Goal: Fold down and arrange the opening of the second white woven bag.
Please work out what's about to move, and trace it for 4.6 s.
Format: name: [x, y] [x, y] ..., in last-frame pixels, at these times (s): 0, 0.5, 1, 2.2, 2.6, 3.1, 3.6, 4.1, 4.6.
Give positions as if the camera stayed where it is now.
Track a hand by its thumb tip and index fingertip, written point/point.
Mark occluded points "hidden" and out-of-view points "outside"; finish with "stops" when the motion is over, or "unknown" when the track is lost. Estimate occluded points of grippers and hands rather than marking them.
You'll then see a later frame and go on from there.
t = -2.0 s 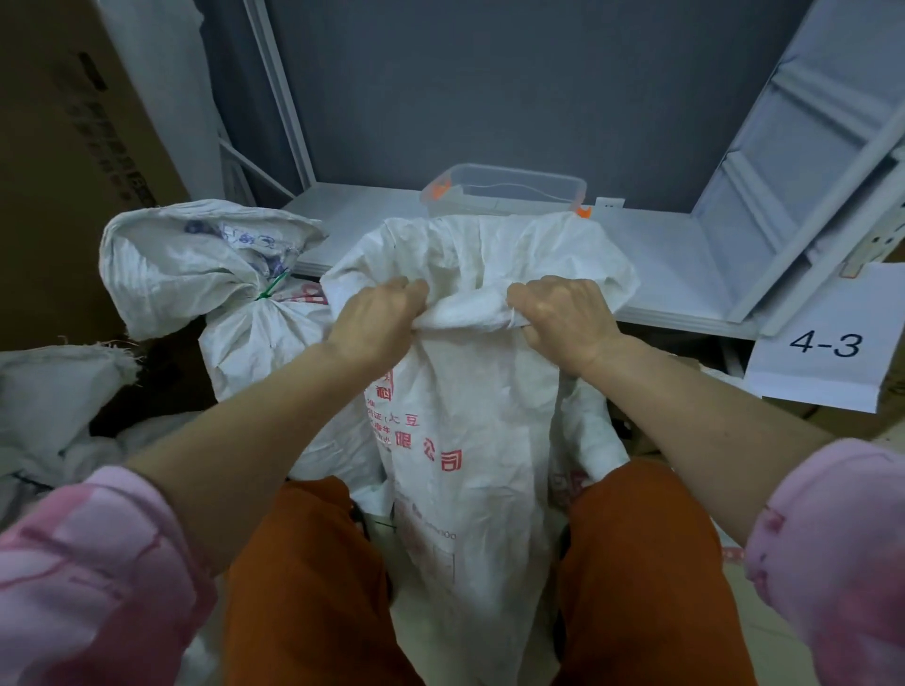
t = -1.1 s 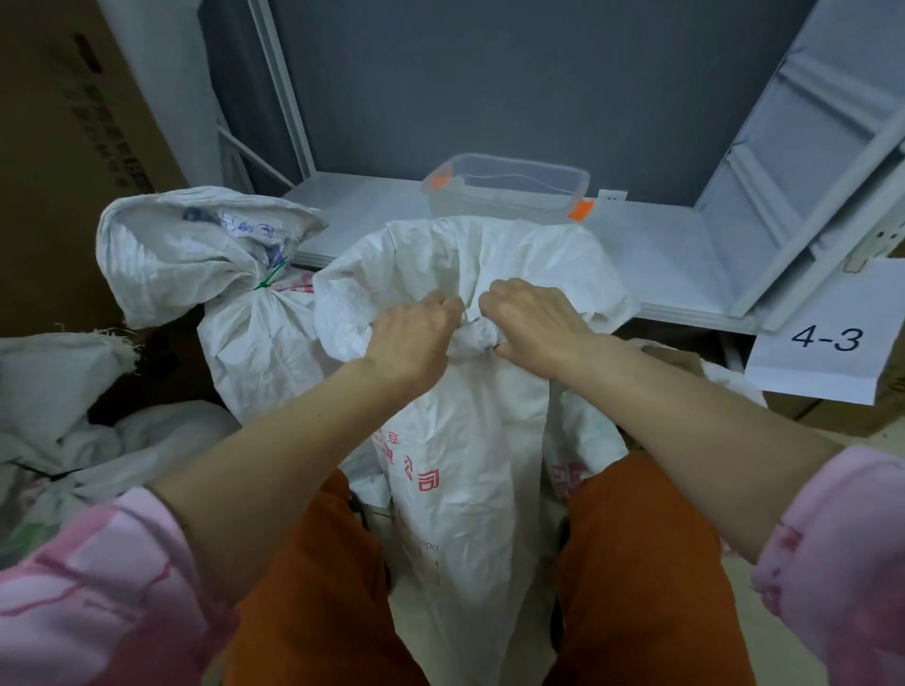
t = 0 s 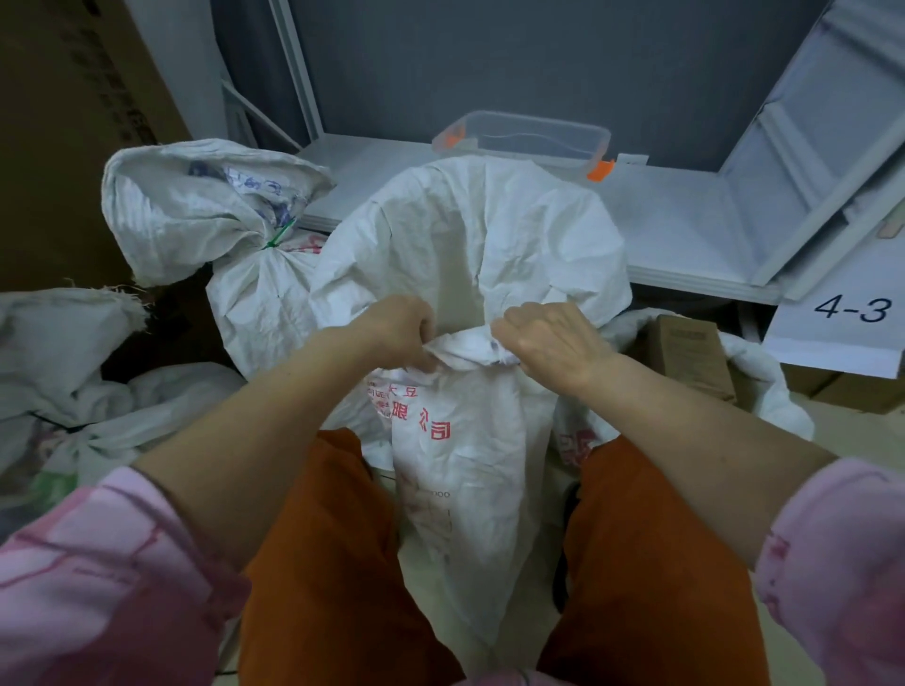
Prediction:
open white woven bag with red print: [474, 368] [473, 368] [467, 368] [450, 382] [435, 375] [453, 388] [456, 408] [481, 428] [502, 421]
left hand: [431, 366]/[429, 343] [422, 354]/[447, 307] [358, 345]/[369, 326] [442, 375]/[418, 333] [461, 375]/[472, 366] [478, 278]/[454, 328] [423, 256]/[422, 259] [524, 263]/[522, 262] [394, 274]/[396, 286]
right hand: [555, 351]/[529, 348] [557, 344]/[537, 333] [568, 351]/[554, 341] [578, 330]/[553, 332] [530, 287]/[546, 291] [550, 329]/[543, 318] [588, 348]/[574, 328] [532, 278]/[533, 278] [668, 267]/[653, 257]

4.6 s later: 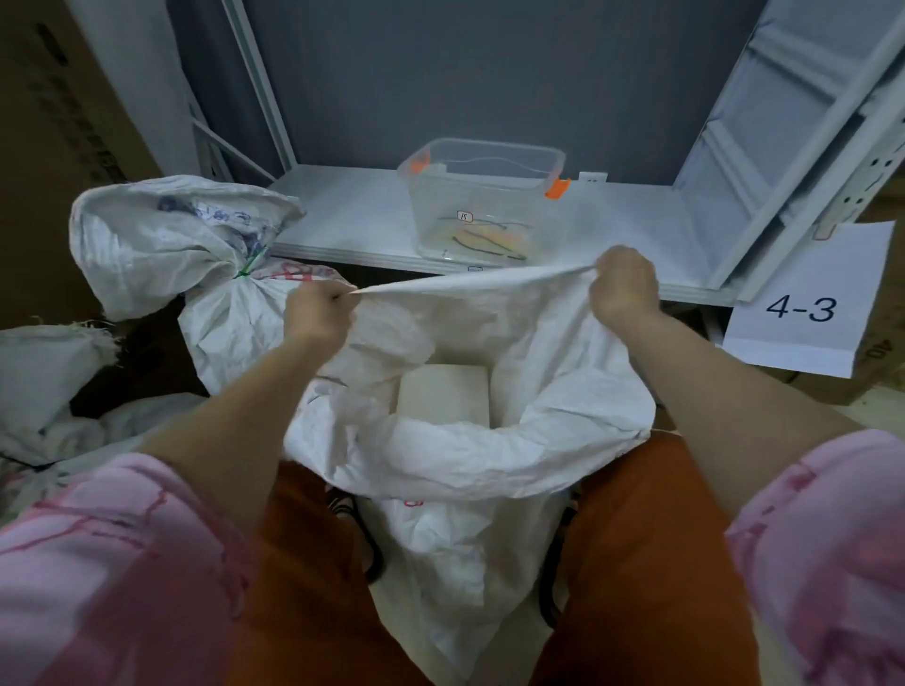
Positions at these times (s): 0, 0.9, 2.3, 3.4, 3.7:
open white woven bag with red print: [467, 431] [461, 433] [459, 428] [461, 439] [453, 445]
left hand: [355, 295]/[359, 307] [376, 325]/[351, 338] [410, 366]/[402, 374] [397, 442]/[370, 433] [376, 405]/[355, 363]
right hand: [611, 276]/[598, 268] [489, 236]/[485, 230] [511, 418]/[473, 404] [501, 430]/[489, 402] [511, 446]/[500, 457]

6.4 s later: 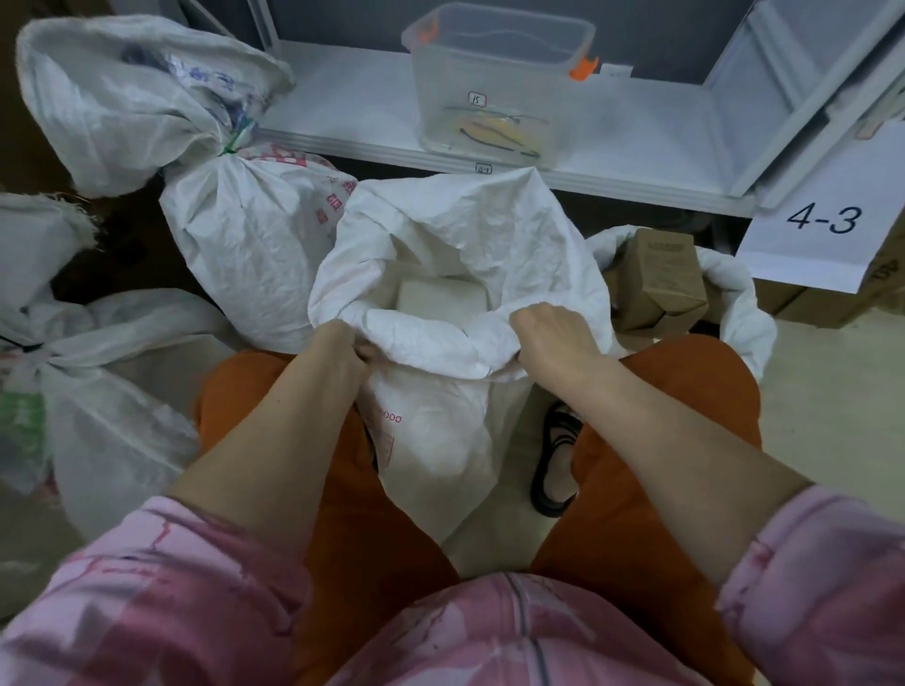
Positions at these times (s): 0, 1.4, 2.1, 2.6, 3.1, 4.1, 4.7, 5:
open white woven bag with red print: [452, 332] [424, 325] [439, 343] [465, 368] [459, 361] [480, 376] [484, 384] [505, 384]
left hand: [357, 329]/[357, 332] [447, 341]/[433, 313] [466, 272]/[436, 225] [442, 236]/[426, 250] [456, 219]/[437, 230] [444, 256]/[431, 247] [464, 217]/[436, 231] [443, 238]/[432, 263]
right hand: [534, 338]/[524, 330] [545, 278]/[538, 270] [546, 308]/[543, 293] [608, 342]/[600, 329] [523, 277]/[516, 286] [560, 268]/[563, 276] [499, 244]/[494, 253] [544, 257]/[548, 252]

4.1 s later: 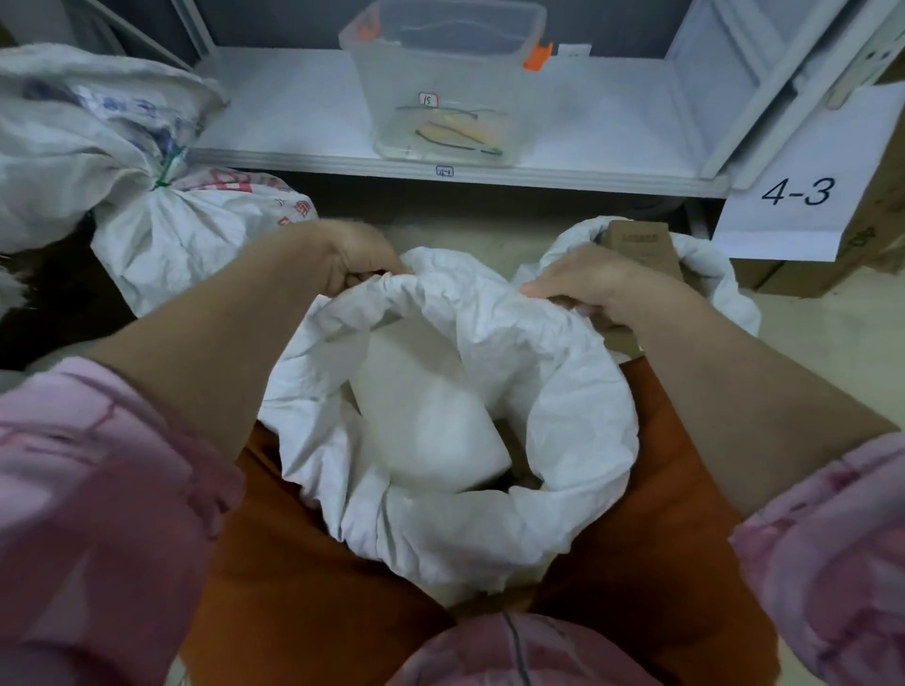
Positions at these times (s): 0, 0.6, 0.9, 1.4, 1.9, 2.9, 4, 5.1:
open white woven bag with red print: [452, 417] [458, 425] [479, 424] [464, 433] [473, 422] [479, 425] [463, 422] [445, 409]
left hand: [401, 289]/[383, 284] [416, 248]/[387, 265] [396, 272]/[388, 298] [366, 296]/[378, 302] [369, 289]/[346, 299] [371, 290]/[338, 295] [402, 269]/[387, 287] [362, 252]/[356, 260]
right hand: [527, 292]/[531, 297] [459, 271]/[454, 280] [509, 280]/[512, 277] [436, 273]/[426, 269] [456, 245]/[462, 259] [428, 247]/[429, 255] [446, 277]/[445, 256] [446, 285]/[461, 287]

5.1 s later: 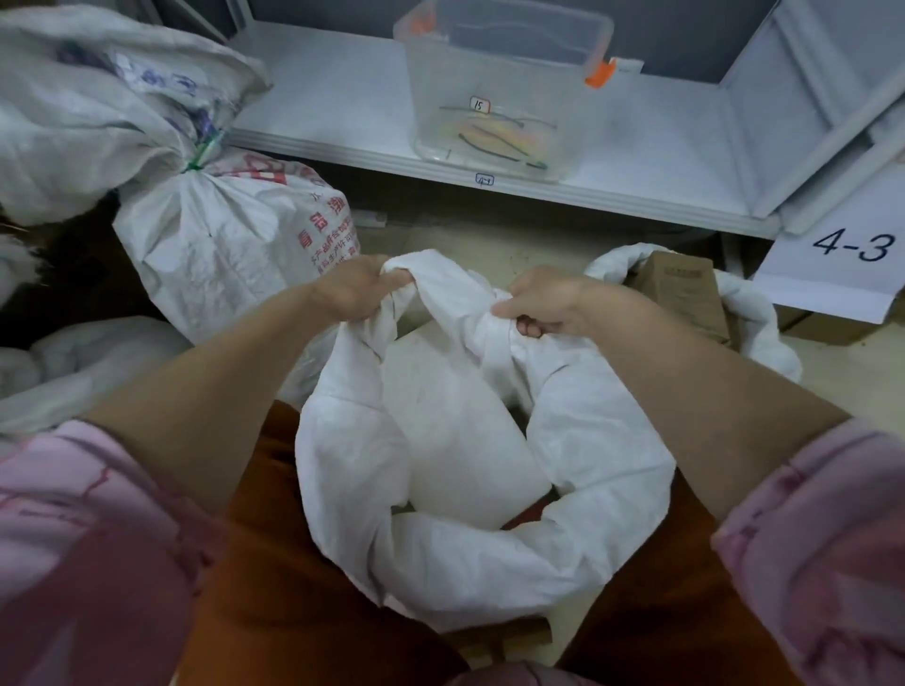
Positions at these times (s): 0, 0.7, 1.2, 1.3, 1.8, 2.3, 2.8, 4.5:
open white woven bag with red print: [481, 446] [469, 439] [465, 380] [459, 348] [444, 297] [437, 322] [433, 346] [485, 385]
left hand: [410, 269]/[399, 275] [428, 263]/[426, 277] [565, 384]/[499, 360] [522, 425]/[477, 370] [382, 385]/[375, 334] [375, 320]/[392, 309] [387, 275]/[346, 268] [413, 373]/[407, 376]
right hand: [495, 313]/[512, 318] [500, 311]/[529, 299] [541, 290]/[540, 287] [553, 275]/[550, 272] [541, 256]/[555, 261] [532, 282]/[551, 241] [521, 349]/[502, 348] [505, 425]/[517, 377]

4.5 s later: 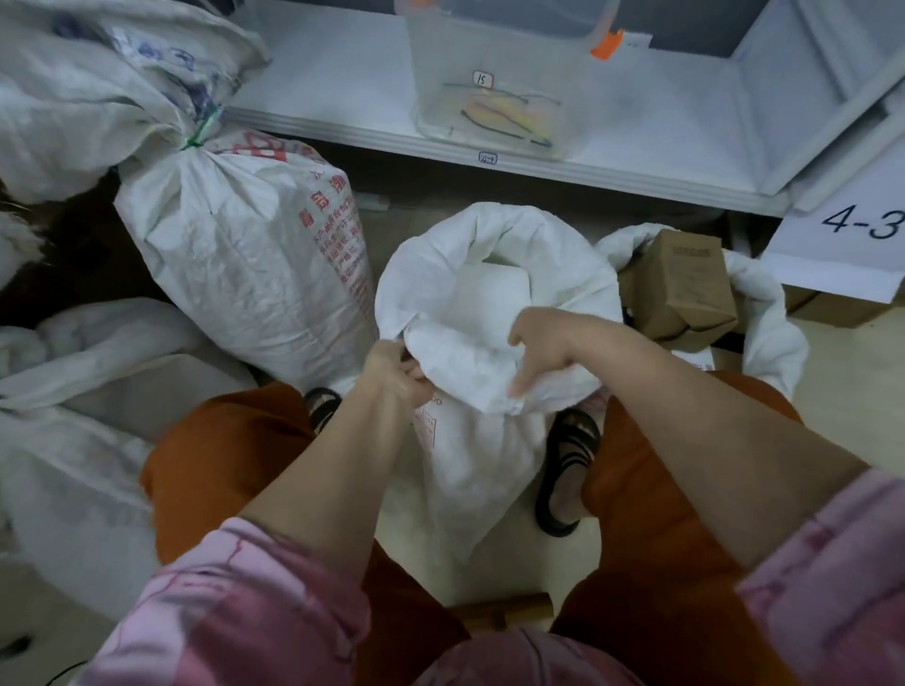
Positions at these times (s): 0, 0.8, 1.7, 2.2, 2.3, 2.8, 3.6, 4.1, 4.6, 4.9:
open white woven bag with red print: [488, 361] [502, 382] [496, 404] [486, 393] [479, 374] [493, 388] [502, 382] [500, 375] [488, 439] [517, 441]
left hand: [416, 349]/[409, 351] [400, 348]/[409, 357] [392, 369]/[399, 375] [362, 335]/[359, 335] [360, 348]/[355, 350] [411, 348]/[410, 343] [403, 319]/[389, 334] [415, 266]/[445, 300] [414, 293]/[390, 295] [479, 292]/[450, 320]
right hand: [508, 399]/[519, 353] [516, 458]/[497, 437] [481, 412]/[490, 400] [541, 429]/[510, 393] [546, 421]/[506, 389] [528, 409]/[503, 403] [477, 413]/[463, 392] [516, 264]/[518, 208] [525, 287]/[528, 290] [546, 287]/[563, 282]

